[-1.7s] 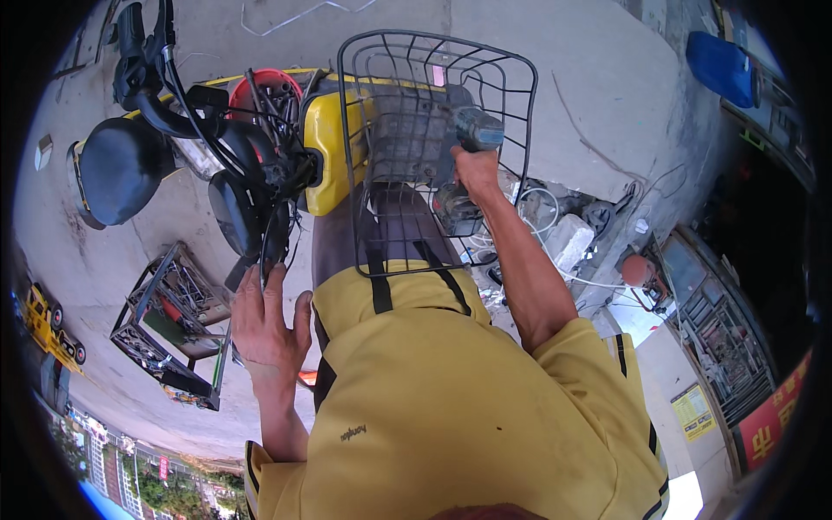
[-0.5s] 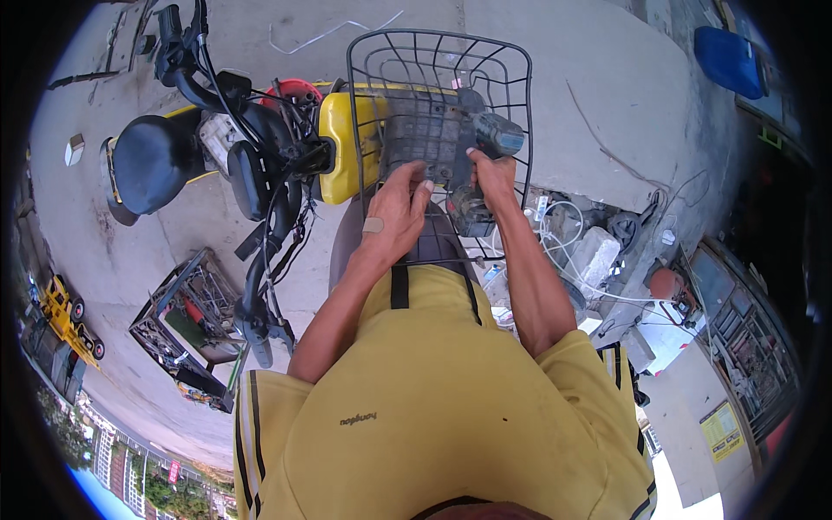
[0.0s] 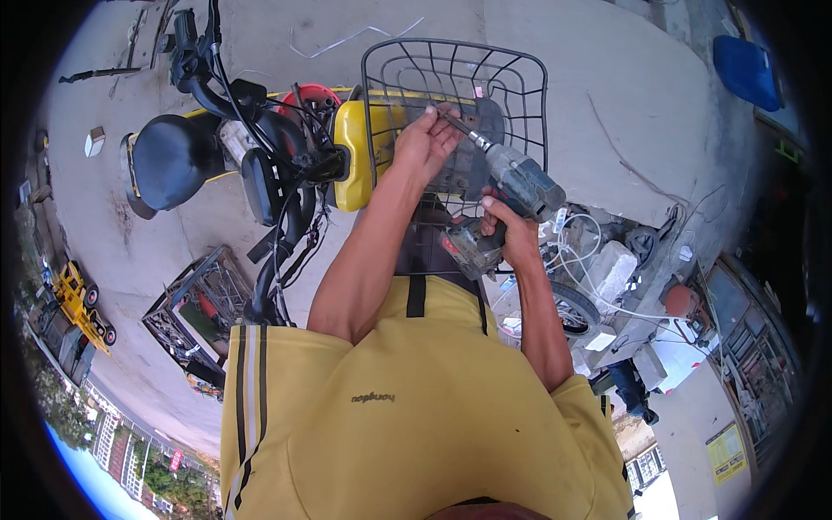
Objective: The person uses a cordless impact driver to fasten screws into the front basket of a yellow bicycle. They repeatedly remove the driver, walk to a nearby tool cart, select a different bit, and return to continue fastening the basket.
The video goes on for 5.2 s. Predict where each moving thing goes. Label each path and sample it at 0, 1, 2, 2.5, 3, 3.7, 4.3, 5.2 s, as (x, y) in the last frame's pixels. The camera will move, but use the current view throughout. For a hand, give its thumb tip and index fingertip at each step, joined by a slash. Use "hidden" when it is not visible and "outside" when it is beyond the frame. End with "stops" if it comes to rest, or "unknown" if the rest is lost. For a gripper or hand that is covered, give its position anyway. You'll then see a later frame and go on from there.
cordless impact driver: (517, 195) (520, 213) (531, 242) (547, 260) (521, 269) (488, 306) (464, 366) (483, 346)
screwdriver bit with silver socket adapter: (468, 133) (459, 152) (488, 178) (498, 194) (476, 229) (415, 286) (382, 351) (377, 356)
left hand: (428, 108)/(446, 109) (401, 116)/(422, 116) (422, 113)/(457, 126) (431, 127)/(468, 143) (408, 167)/(446, 193) (329, 298)/(359, 292) (293, 362)/(329, 355) (273, 383)/(295, 371)
right hand: (486, 201)/(485, 195) (486, 226)/(482, 213) (489, 257)/(486, 235) (502, 277)/(498, 253) (476, 284)/(480, 256) (458, 303)/(467, 287) (423, 370)/(427, 336) (442, 359)/(438, 322)

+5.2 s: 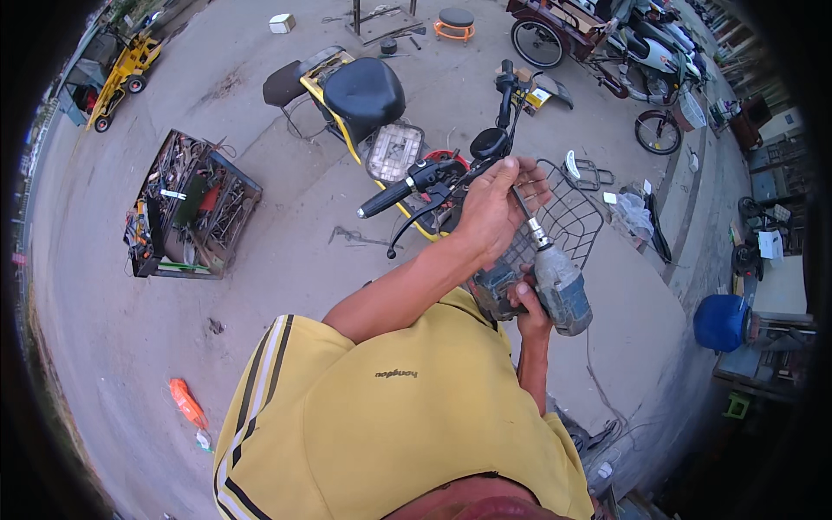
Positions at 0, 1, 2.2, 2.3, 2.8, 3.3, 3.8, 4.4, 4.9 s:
cordless impact driver: (553, 286) (582, 268) (569, 266) (568, 267) (566, 248) (551, 251) (543, 260) stops
screwdriver bit with silver socket adapter: (529, 217) (565, 214) (560, 241) (559, 241) (544, 219) (532, 215) (530, 229) stops
left hand: (507, 157)/(525, 165) (405, 158)/(406, 149) (389, 194)/(388, 193) (387, 194)/(384, 193) (387, 165)/(386, 172) (449, 171)/(437, 150) (447, 170)/(441, 165) (432, 169)/(428, 162) (436, 170)/(427, 165)
right hand: (521, 285)/(524, 268) (563, 264)/(560, 257) (558, 264)/(554, 271) (558, 264)/(553, 270) (557, 245)/(547, 251) (542, 247)/(534, 251) (534, 255)/(531, 259) stops

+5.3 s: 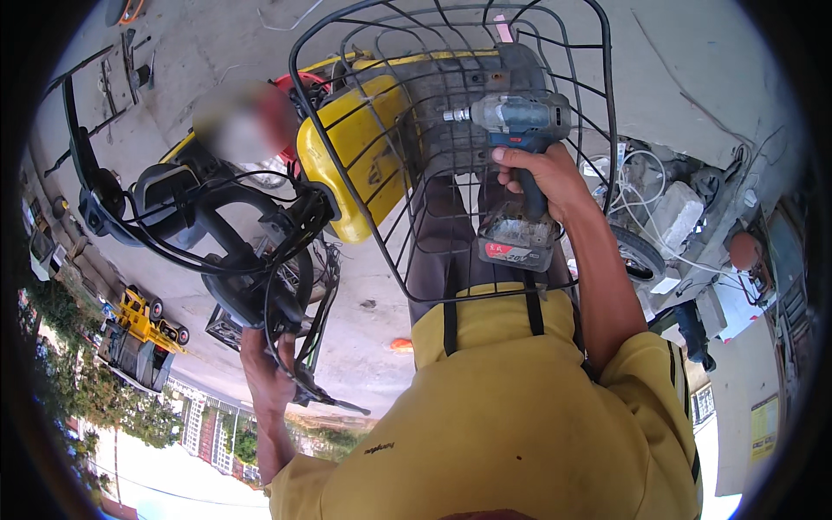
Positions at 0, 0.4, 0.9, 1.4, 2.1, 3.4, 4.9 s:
cordless impact driver: (523, 133) (523, 144) (523, 144) (522, 147) (536, 166) (545, 255) (525, 388)
screwdriver bit with silver socket adapter: (447, 117) (447, 123) (446, 121) (449, 123) (448, 124) (446, 215) hidden
left hand: (284, 335)/(275, 316) (285, 333)/(276, 311) (285, 331)/(273, 306) (246, 411)/(242, 385) (398, 127)/(420, 112) (354, 186)/(367, 194) (318, 425)/(300, 406)
right hand: (498, 153)/(501, 153) (497, 166)/(504, 155) (494, 161)/(499, 168) (492, 171)/(499, 175) (503, 193)/(506, 190) (509, 283)/(510, 263) (481, 395)/(484, 360)

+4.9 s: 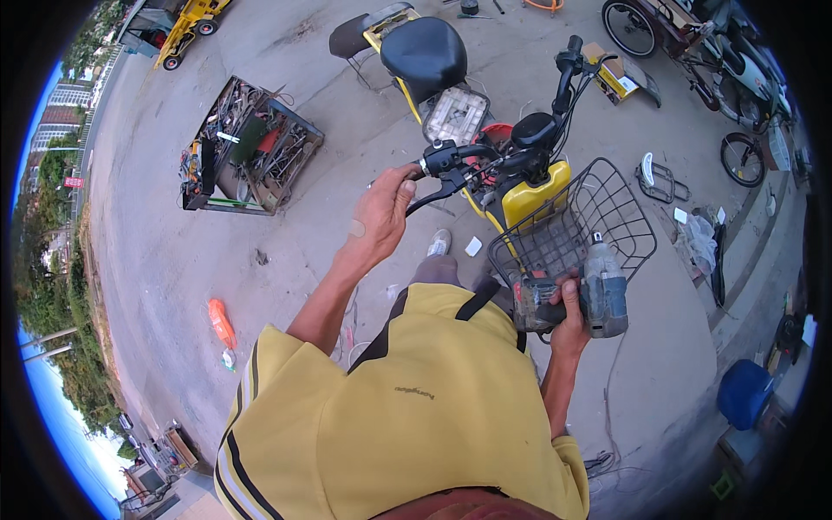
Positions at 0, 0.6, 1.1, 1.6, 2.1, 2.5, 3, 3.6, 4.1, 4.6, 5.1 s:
cordless impact driver: (593, 292) (545, 352) (534, 368) (529, 329) (515, 272) (507, 323) (576, 360) (578, 337) (589, 344) (581, 345) (588, 348)
screwdriver bit with silver socket adapter: hidden (488, 117) (492, 116) (445, 132) (466, 213) (482, 270) (545, 312) (541, 286) (546, 296) (554, 291) (553, 293)
left hand: (417, 182)/(417, 164) (487, 143)/(501, 147) (489, 140)/(501, 143) (473, 99)/(494, 108) (468, 165)/(491, 173) (491, 188)/(501, 220) (551, 266)/(573, 278) (546, 240)/(557, 258) (552, 249)/(562, 267) (557, 241)/(568, 261) (557, 243)/(568, 257)
right hand: (571, 280)/(571, 274) (531, 332)/(535, 330) (523, 346)/(529, 343) (500, 301)/(519, 296) (463, 249)/(493, 238) (475, 292)/(504, 278) (551, 335)/(563, 325) (549, 315)/(553, 302) (561, 322)/(565, 308) (555, 319)/(577, 310) (557, 321)/(579, 313)

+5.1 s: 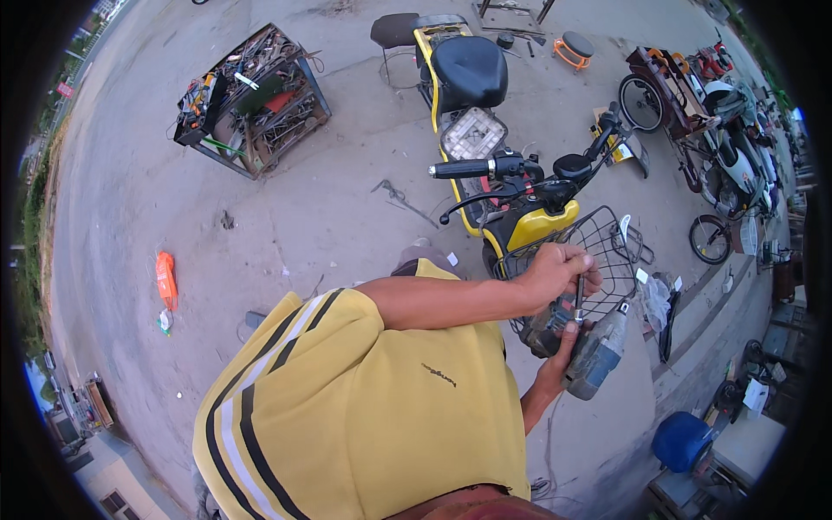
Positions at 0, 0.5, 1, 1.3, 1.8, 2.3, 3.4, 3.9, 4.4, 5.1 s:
cordless impact driver: (591, 354) (605, 349) (598, 354) (589, 363) (587, 383) (599, 405) (592, 374) (584, 380) (571, 372) (573, 367)
screwdriver bit with silver socket adapter: (578, 299) (587, 296) (581, 303) (572, 320) (564, 341) (571, 371) (583, 336) (582, 345) (572, 342) (566, 333)
left hand: (590, 258)/(595, 272) (595, 256)/(601, 265) (589, 266)/(596, 276) (575, 300)/(584, 292) (557, 311)/(562, 299) (555, 344)/(561, 328) (602, 313)/(602, 319) (605, 301)/(602, 319) (595, 299)/(589, 314) (592, 285)/(589, 303)
right hand: (571, 327)/(584, 324) (584, 323)/(588, 318) (571, 332)/(578, 328) (561, 344)/(570, 339) (558, 361)/(566, 353) (570, 387)/(575, 376) (564, 352)/(574, 344) (560, 351)/(574, 346) (551, 347)/(558, 349) (549, 343)/(556, 338)

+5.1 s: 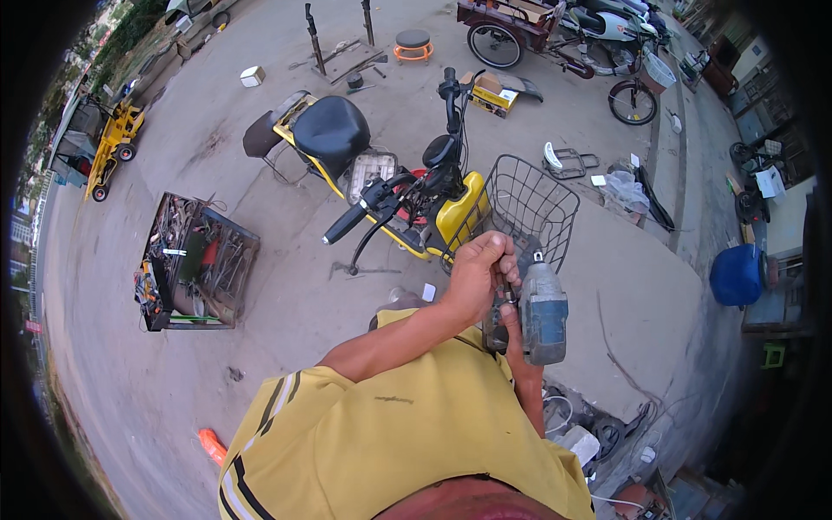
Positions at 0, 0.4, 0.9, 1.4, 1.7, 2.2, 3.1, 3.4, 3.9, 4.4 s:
cordless impact driver: (541, 312) (544, 309) (553, 308) (527, 222) (504, 232) (514, 258) (495, 241) stops
screwdriver bit with silver socket adapter: (507, 290) (505, 285) (476, 298) (396, 352) (362, 373) (341, 335) (280, 339) (257, 340) (268, 303) (286, 297)
left hand: (498, 234)/(508, 251) (494, 232)/(505, 246) (473, 242)/(491, 257) (391, 293)/(403, 301) (350, 340)/(361, 343) (330, 302)/(345, 305) (261, 341)/(260, 335) (256, 339)/(246, 331) (270, 307)/(262, 301) (290, 304)/(284, 291)
right hand: (506, 307)/(514, 297) (508, 306)/(521, 291) (520, 303)/(528, 293) (511, 218)/(517, 216) (495, 235)/(499, 233) (519, 244)/(525, 237) (261, 336)/(265, 326) (254, 338)/(259, 334) (283, 313)/(292, 305) (298, 301)/(308, 294)

